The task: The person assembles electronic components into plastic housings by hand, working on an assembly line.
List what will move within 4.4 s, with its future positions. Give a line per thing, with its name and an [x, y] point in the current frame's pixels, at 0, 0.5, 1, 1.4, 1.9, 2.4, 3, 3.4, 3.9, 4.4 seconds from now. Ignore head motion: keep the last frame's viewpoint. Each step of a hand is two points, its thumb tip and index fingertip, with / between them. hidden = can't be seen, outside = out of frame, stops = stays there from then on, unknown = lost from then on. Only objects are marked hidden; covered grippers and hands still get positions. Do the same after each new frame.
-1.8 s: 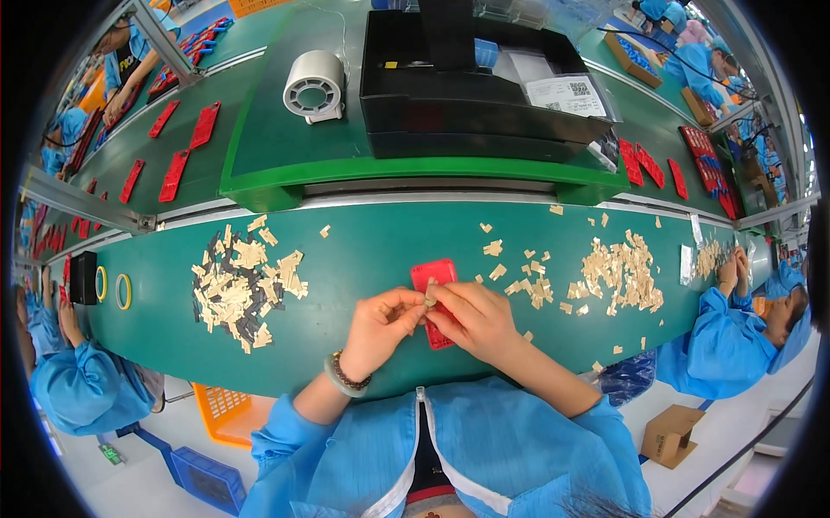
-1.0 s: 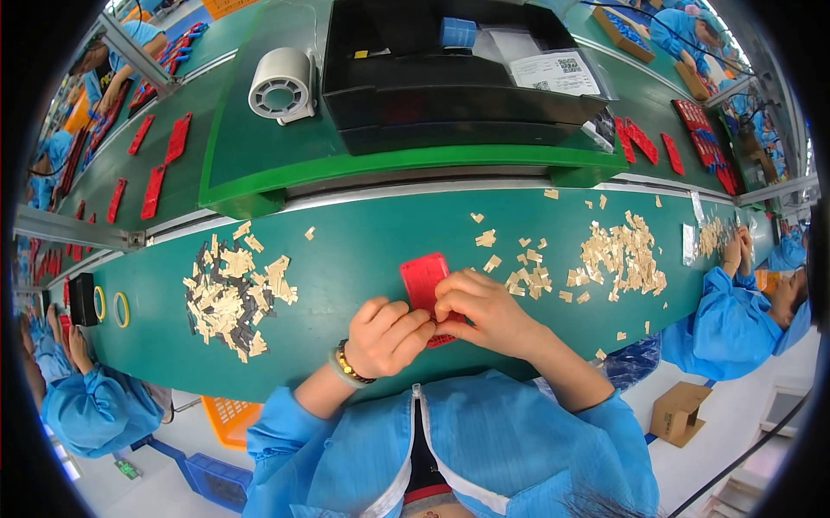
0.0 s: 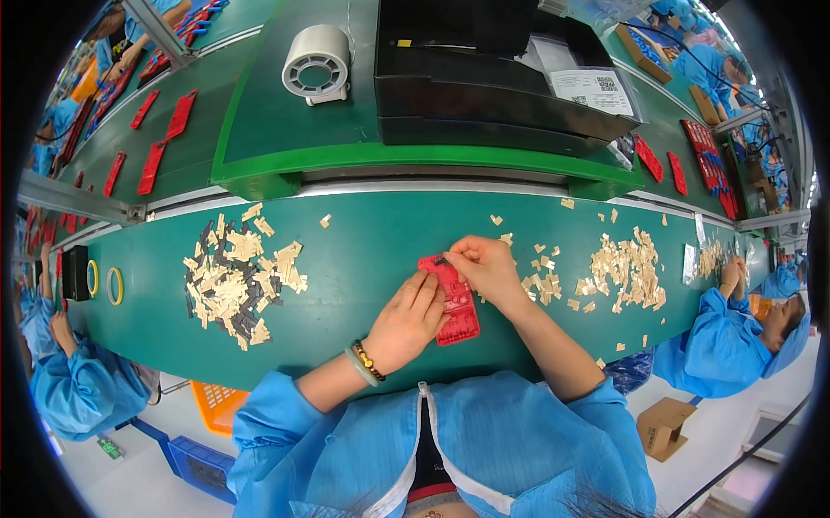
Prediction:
red plastic housing: [450, 299] [449, 300] [451, 300] [451, 298] [455, 303] [453, 260] hidden hidden hidden hidden
red plastic housing: hidden hidden hidden hidden hidden hidden [473, 177] [454, 229] [441, 261] hidden
left hand: [443, 317]/[441, 289] [444, 315]/[441, 289] [446, 312]/[441, 290] [445, 304]/[443, 283] [447, 290]/[449, 259] [442, 303]/[457, 272] [306, 269]/[298, 240] [289, 258]/[281, 256] [370, 305]/[380, 294] [410, 167]/[409, 162]
right hand: [447, 255]/[450, 261] [448, 255]/[451, 260] [445, 259]/[450, 257] [456, 284]/[459, 261] [527, 242]/[527, 227] [542, 199]/[541, 175] [480, 189]/[481, 165] [469, 260]/[463, 228] [531, 129]/[540, 117] [524, 152]/[533, 138]

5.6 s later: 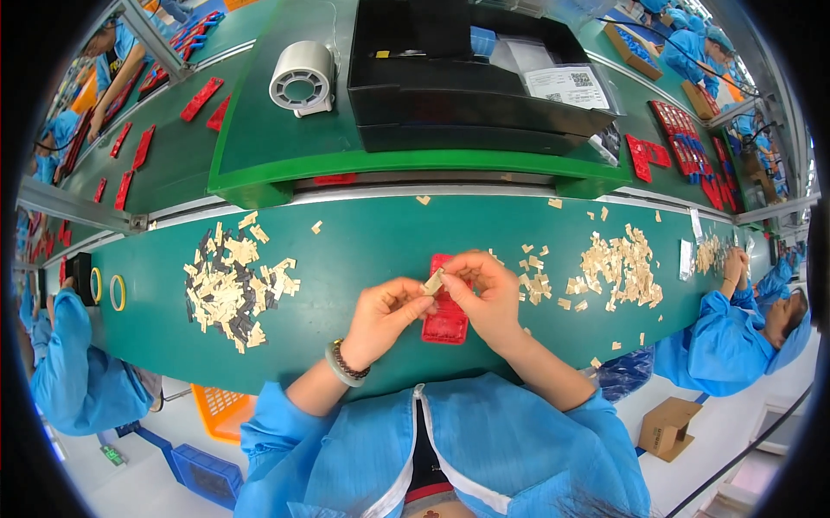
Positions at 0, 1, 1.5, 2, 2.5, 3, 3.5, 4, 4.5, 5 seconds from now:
small black adhesive component: [433, 282] [448, 309] [443, 286] [440, 268] [439, 268] [433, 268] [436, 270] [436, 270] [436, 269] hidden
left hand: [424, 301]/[431, 282] [440, 328]/[448, 316] [430, 277]/[432, 248] [439, 314]/[435, 285] unknown
right hand: [445, 277]/[444, 261] [450, 330]/[467, 317] [460, 280]/[467, 273] [445, 262]/[447, 264] [443, 263]/[445, 264] [441, 264]/[445, 264] [451, 282]/[453, 262] [508, 264]/[509, 254] [600, 149]/[606, 133] [530, 246]/[540, 216]

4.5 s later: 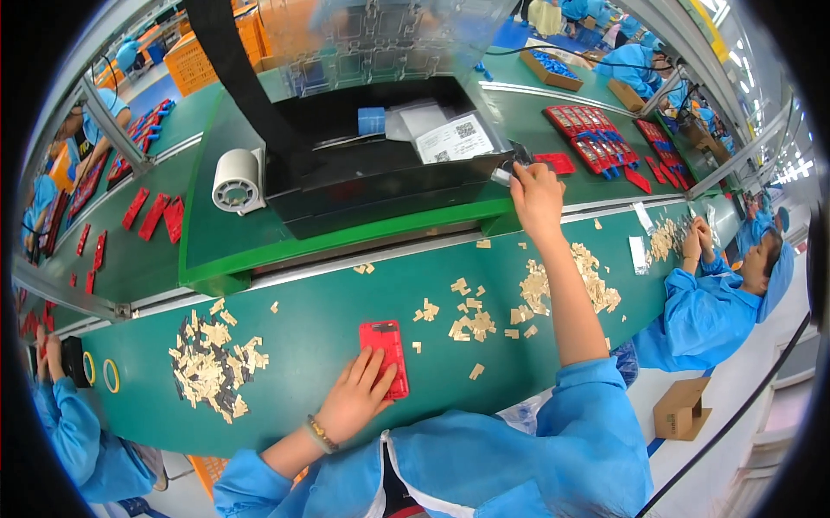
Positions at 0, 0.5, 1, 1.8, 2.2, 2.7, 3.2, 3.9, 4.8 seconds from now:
red plastic housing: [555, 163] [555, 163] [555, 163] [555, 163] [544, 171] [571, 202] [625, 186] [608, 243] [387, 354]
left hand: [389, 398]/[385, 360] [406, 303]/[414, 285] [405, 395]/[421, 384] [307, 446]/[306, 421] [254, 376]/[255, 371] [231, 351]/[231, 339] [335, 363]/[337, 351] [326, 340]/[329, 331] [381, 347]/[386, 345]
right hand: [514, 182]/[518, 166] [456, 292]/[456, 264] [408, 395]/[408, 350] [556, 229]/[554, 216] [549, 188]/[545, 172] [558, 221]/[550, 209] [624, 199]/[626, 184] [599, 260]/[606, 245] [395, 337]/[387, 320]

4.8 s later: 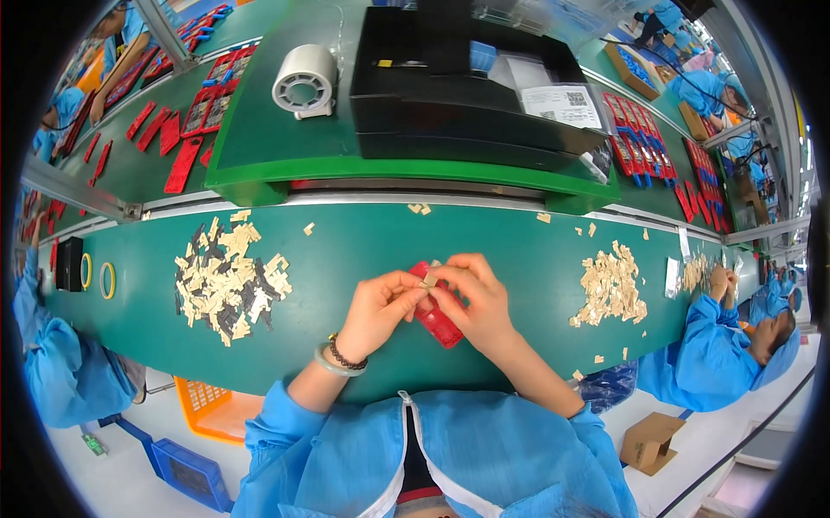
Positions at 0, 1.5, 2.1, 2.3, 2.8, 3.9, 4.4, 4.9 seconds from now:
red plastic housing: [436, 306] [436, 306] [427, 325] [430, 338] [428, 340] [431, 342] [426, 340] [438, 341]
small black adhesive component: [429, 278] [469, 313] [492, 291] [461, 289] [432, 306] [418, 310] [418, 309] hidden
left hand: [423, 293]/[427, 293] [454, 332]/[461, 311] [466, 375]/[456, 336] [447, 371]/[441, 338] [438, 369]/[434, 342] [442, 369]/[436, 343] [435, 349]/[423, 323] [435, 334]/[426, 305]
right hand: [441, 286]/[440, 266] [485, 334]/[487, 317] [497, 285]/[498, 287] [466, 281]/[468, 282] [438, 299]/[441, 299] [425, 305]/[431, 306] [436, 315]/[434, 305] [449, 385]/[446, 371]

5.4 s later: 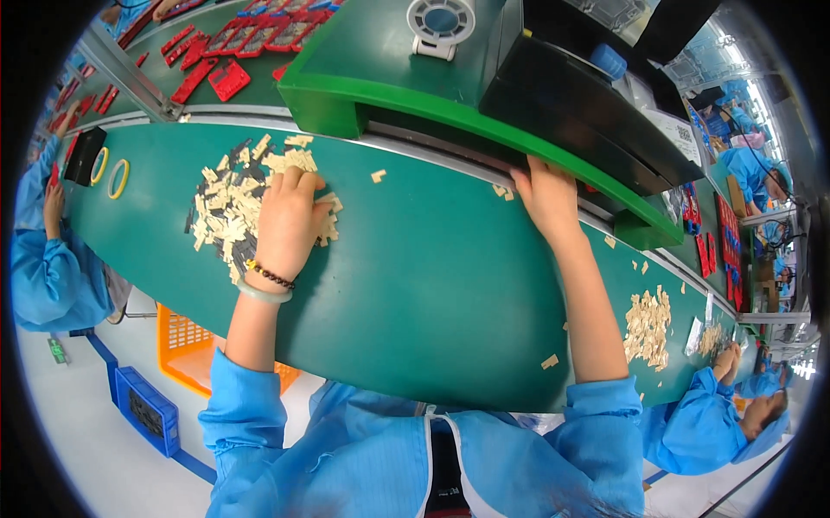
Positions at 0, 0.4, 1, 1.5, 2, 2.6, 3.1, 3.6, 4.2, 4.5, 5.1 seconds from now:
red plastic housing: hidden [529, 237] [472, 303] [472, 303] [472, 303] [472, 303] [472, 303] [465, 307] stops
small black adhesive component: hidden hidden [319, 187] [442, 321] [487, 342] [493, 375] [481, 335] [466, 265] [478, 266] [476, 265] hidden
left hand: [317, 198]/[317, 189] [320, 208]/[317, 200] [305, 193]/[306, 189] [427, 327]/[434, 318] [471, 363]/[474, 356] [476, 379]/[491, 370] [465, 332]/[482, 322] [456, 327]/[463, 291] [458, 319]/[462, 292] [466, 305]/[478, 271] [455, 297]/[473, 257]
right hand: [516, 168]/[523, 148] [521, 284]/[524, 270] [447, 440]/[430, 420] [488, 405]/[486, 394] [490, 352]/[501, 338] [494, 383]/[512, 365] [515, 341]/[527, 332] [472, 262]/[476, 265] [481, 271]/[487, 264] [495, 285]/[493, 268] [662, 274]/[666, 263]

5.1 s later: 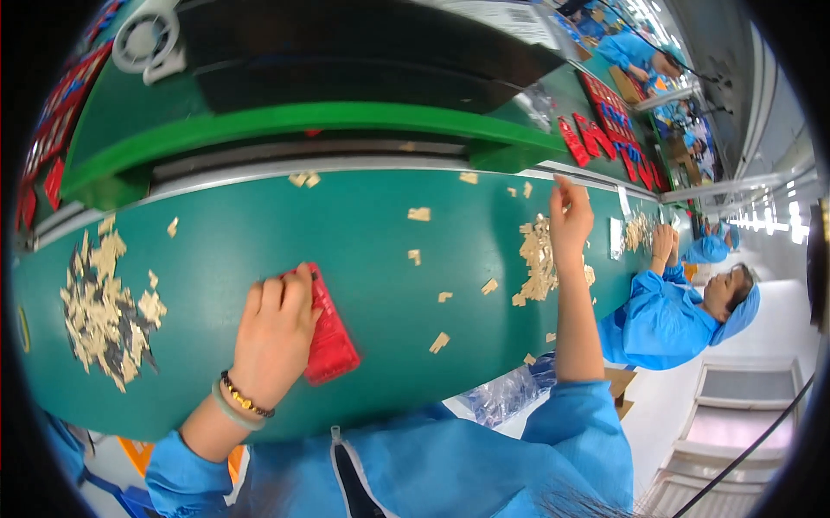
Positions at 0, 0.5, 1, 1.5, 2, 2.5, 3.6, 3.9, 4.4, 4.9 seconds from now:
red plastic housing: [324, 325] [229, 187] hidden hidden hidden hidden hidden hidden hidden hidden
red plastic housing: [573, 141] [574, 150] [598, 192] [340, 322] [336, 322] [321, 325] stops
small black adhesive component: hidden hidden hidden [155, 303] [156, 312] [212, 279] [323, 330] [318, 314] [311, 288] [305, 265]
left hand: [307, 315]/[303, 266] [217, 230]/[226, 178] [156, 296]/[144, 274] [162, 309]/[151, 302] [147, 318]/[147, 312] [201, 292]/[204, 283] [317, 350]/[320, 334] [355, 384]/[365, 374] [328, 349]/[333, 340] [263, 288]/[253, 265]
right hand: [556, 191]/[557, 178] [595, 173]/[598, 154] [590, 191]/[597, 190] [360, 370]/[346, 365] [376, 325]/[369, 279] [404, 271]/[410, 232] [331, 332]/[327, 320] [443, 282]/[450, 274] [365, 360]/[376, 351] [318, 268]/[326, 263]

